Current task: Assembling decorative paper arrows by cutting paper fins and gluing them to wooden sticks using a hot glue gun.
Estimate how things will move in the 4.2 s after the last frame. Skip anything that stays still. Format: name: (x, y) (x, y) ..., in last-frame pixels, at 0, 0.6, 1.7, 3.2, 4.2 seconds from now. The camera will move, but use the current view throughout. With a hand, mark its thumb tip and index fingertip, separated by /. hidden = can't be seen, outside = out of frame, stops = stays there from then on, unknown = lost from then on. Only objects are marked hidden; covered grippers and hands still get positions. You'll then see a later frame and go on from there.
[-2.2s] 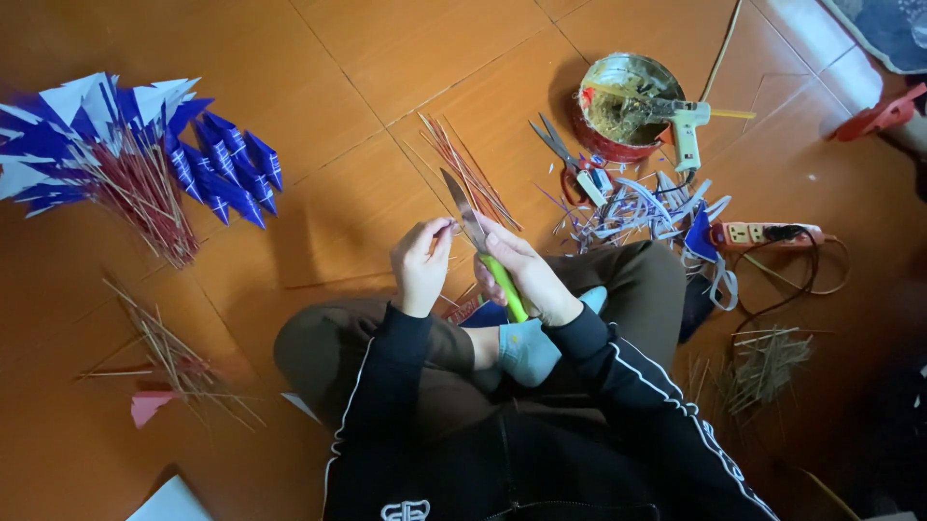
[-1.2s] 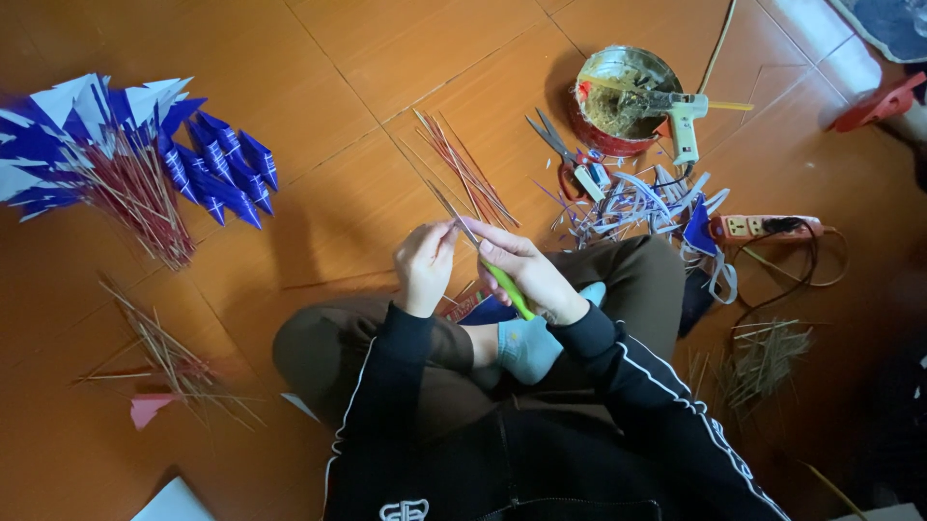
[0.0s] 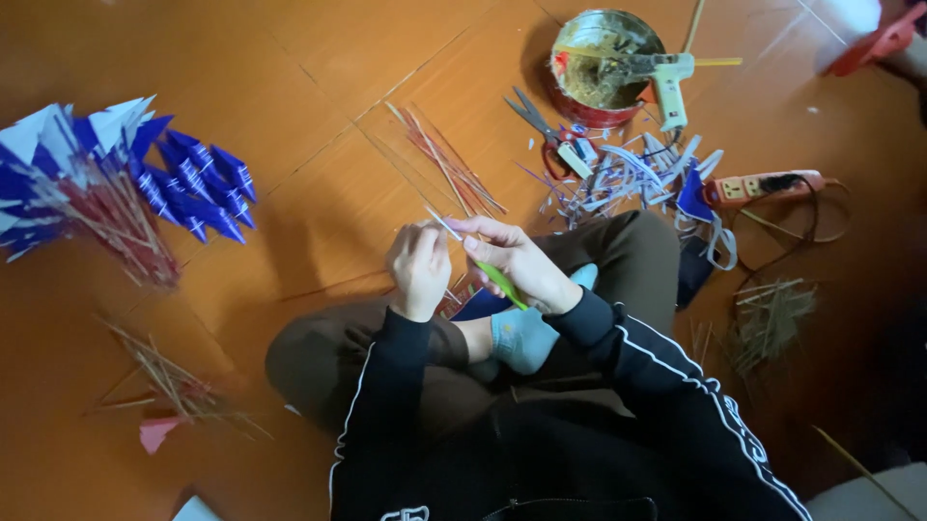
knife with green handle: (475, 258) (474, 255) (464, 252) (449, 267) (456, 268)
thin red-dyed bamboo stick: (439, 227) (425, 222) (435, 231) (446, 253) (463, 242)
left hand: (442, 221)/(446, 236) (434, 222)/(433, 224) (435, 234)/(427, 238) (442, 263)/(435, 260) (438, 260)/(433, 264)
right hand: (467, 240)/(450, 225) (461, 234)/(445, 221) (468, 240)/(458, 235) (456, 256)/(428, 230) (459, 254)/(432, 228)

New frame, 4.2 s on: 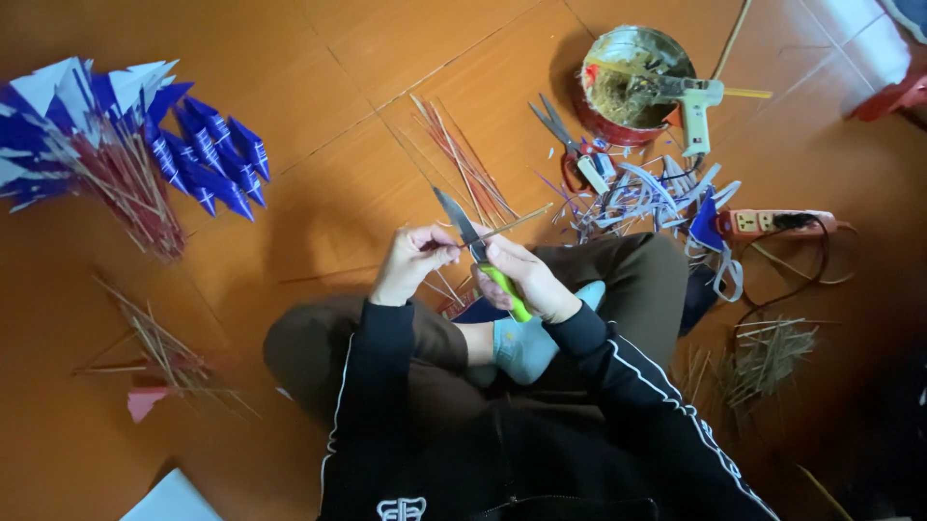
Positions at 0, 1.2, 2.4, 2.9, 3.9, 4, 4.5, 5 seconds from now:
knife with green handle: (482, 258) (477, 256) (467, 253) (477, 251) (480, 253) (489, 239) (473, 247) (480, 237)
thin red-dyed bamboo stick: (491, 233) (510, 223) (456, 224) (363, 210) hidden hidden hidden hidden
thin red-dyed bamboo stick: hidden hidden hidden hidden hidden hidden (400, 237) (415, 191)
left hand: (463, 248)/(457, 252) (462, 252)/(457, 257) (468, 234)/(467, 231) (404, 217)/(398, 217) (396, 204)/(394, 204) (409, 213)/(405, 210) (415, 258)/(412, 245) (410, 204)/(413, 195)
right hand: (488, 244)/(462, 215) (487, 241)/(465, 217) (461, 243)/(447, 243) (477, 246)/(469, 241) (467, 259)/(473, 252) (478, 244)/(483, 238) (481, 264)/(479, 239) (476, 247)/(480, 242)

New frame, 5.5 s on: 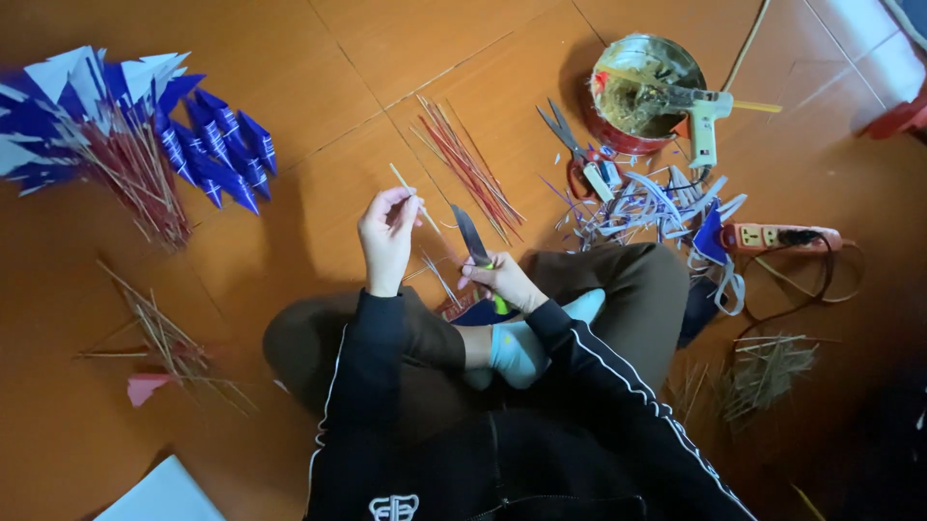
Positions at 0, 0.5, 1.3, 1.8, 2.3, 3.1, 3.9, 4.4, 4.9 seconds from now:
knife with green handle: (481, 259) (492, 254) (484, 243) (481, 243) (485, 253) (490, 255) (486, 261) (493, 282) (494, 284)
thin red-dyed bamboo stick: (414, 198) (427, 210) (451, 216) (454, 216) (448, 220) (458, 225) (444, 227) (455, 252) (465, 260)
left hand: (414, 199)/(414, 191) (425, 201)/(425, 191) (450, 219)/(456, 217) (454, 220)/(460, 213) (452, 216)/(453, 214) (461, 222)/(465, 228) (447, 230)/(444, 233) (463, 261)/(450, 258) (467, 265)/(457, 262)
right hand: (458, 268)/(466, 273) (472, 267)/(475, 258) (492, 241)/(470, 206) (490, 243)/(472, 212) (485, 249)/(465, 212) (494, 246)/(472, 220) (498, 256)/(475, 235) (503, 273)/(485, 258) (501, 275)/(484, 262)

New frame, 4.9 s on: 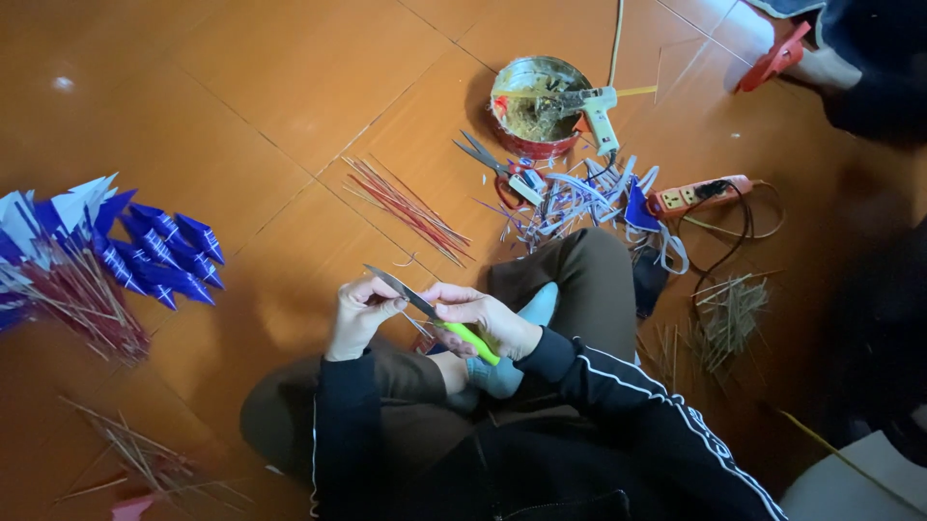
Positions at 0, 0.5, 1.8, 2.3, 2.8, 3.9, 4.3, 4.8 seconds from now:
knife with green handle: (433, 314) (429, 312) (426, 300) (428, 299) (420, 308) stops
thin red-dyed bamboo stick: (406, 300) (409, 297) (412, 293) (422, 289) (419, 296) (450, 271) (456, 269) (458, 267)
right hand: (437, 304)/(419, 296) (434, 303)/(416, 290) (432, 291)/(407, 268) (434, 291)/(407, 268) (426, 298)/(396, 277) (424, 291)/(398, 270) (423, 293)/(396, 279) (429, 295)/(400, 270)

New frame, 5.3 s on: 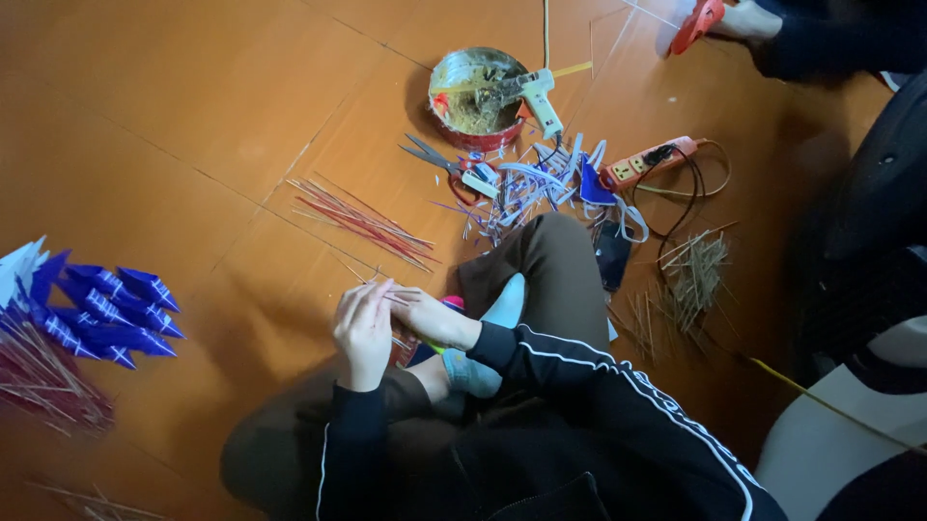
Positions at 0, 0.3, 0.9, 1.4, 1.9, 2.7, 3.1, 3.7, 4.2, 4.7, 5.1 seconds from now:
knife with green handle: (406, 321) (387, 308) (362, 311) (361, 308) (363, 321) (358, 321) (339, 362) (307, 354) (281, 353) (271, 366) (264, 366)
thin red-dyed bamboo stick: (388, 291) (369, 283) (275, 320) hidden hidden hidden hidden hidden hidden hidden hidden
few thin red-dyed bamboo sticks: hidden hidden hidden hidden hidden hidden hidden hidden (225, 352) (244, 311) (272, 313)
left hand: (388, 291)/(393, 280) (376, 288)/(378, 282) (283, 317)/(281, 315) (217, 349)/(207, 344) outside outside/(286, 516) outside (164, 453)/(156, 450) (251, 363)/(250, 359) (286, 321)/(286, 316) (285, 324)/(286, 316)
right hand: (382, 300)/(375, 314) (381, 296)/(367, 283) (382, 308)/(383, 304) (404, 294)/(408, 283) (399, 294)/(412, 283) (396, 291)/(402, 276) (392, 326)/(377, 315) (353, 311)/(341, 310) (327, 338)/(330, 333) (332, 344)/(339, 343) (331, 343)/(339, 346)

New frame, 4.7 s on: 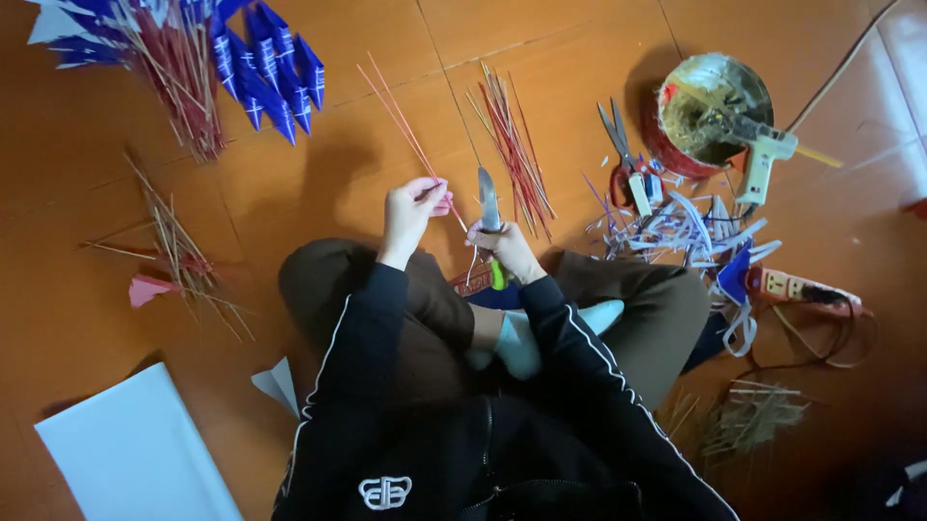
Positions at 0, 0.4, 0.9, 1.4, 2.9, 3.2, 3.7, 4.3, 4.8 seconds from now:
few thin red-dyed bamboo sticks: (420, 152) (441, 171) (401, 162) (430, 178) (494, 178) (491, 179) (492, 178) (488, 182) (471, 195)
left hand: (445, 187)/(444, 182) (444, 188)/(446, 182) (425, 179)/(428, 172) (458, 195)/(458, 200) (504, 196)/(499, 191) (501, 195)/(496, 188) (504, 197)/(499, 190) (502, 198)/(501, 196) (483, 194)/(474, 175)
right hand: (465, 235)/(471, 239) (467, 234)/(472, 241) (466, 249)/(469, 235) (508, 207)/(498, 198) (512, 226)/(510, 232) (513, 225)/(510, 232) (516, 224)/(506, 234) (510, 227)/(507, 233) (544, 204)/(540, 204)

